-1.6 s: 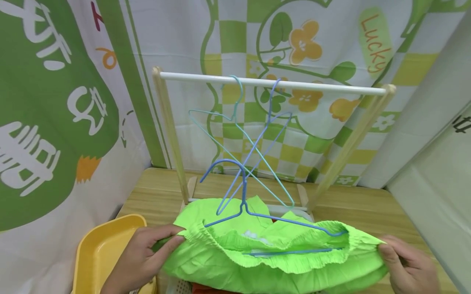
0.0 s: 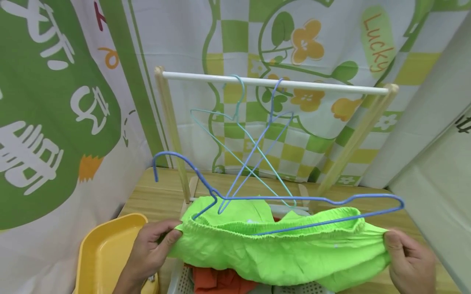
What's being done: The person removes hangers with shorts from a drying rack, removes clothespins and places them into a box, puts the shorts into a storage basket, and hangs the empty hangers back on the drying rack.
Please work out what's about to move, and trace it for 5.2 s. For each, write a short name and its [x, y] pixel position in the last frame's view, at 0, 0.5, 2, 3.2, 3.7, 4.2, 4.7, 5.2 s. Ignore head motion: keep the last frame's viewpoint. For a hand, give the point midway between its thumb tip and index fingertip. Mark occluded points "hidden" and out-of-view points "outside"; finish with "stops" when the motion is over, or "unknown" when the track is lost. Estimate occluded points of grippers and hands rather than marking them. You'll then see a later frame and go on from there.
neon green shorts: [276, 249] [269, 248] [254, 249] [258, 249] [260, 251] stops
blue wire hanger: [261, 208] [273, 232] [274, 249] [323, 243] [347, 227] [351, 208] [358, 165] [350, 146]
left hand: [191, 231] [201, 240] [212, 246] [210, 244] [212, 251] [223, 267] [224, 272] [222, 274]

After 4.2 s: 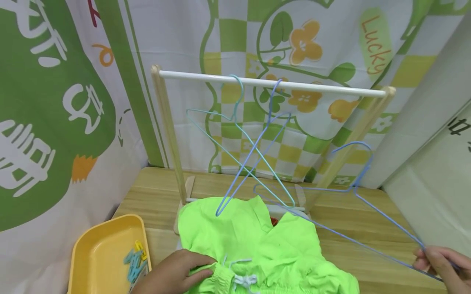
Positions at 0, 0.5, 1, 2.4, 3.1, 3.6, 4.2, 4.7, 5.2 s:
blue wire hanger: [347, 208] [355, 167] [346, 147] [332, 153] stops
left hand: [220, 268] [221, 274] [219, 275] [213, 248] [219, 206] [221, 207] [221, 203] [224, 211] [228, 246]
right hand: [421, 246] [417, 216] [407, 192] [383, 205] [319, 230] [301, 233] [304, 229] [289, 218] [281, 241]

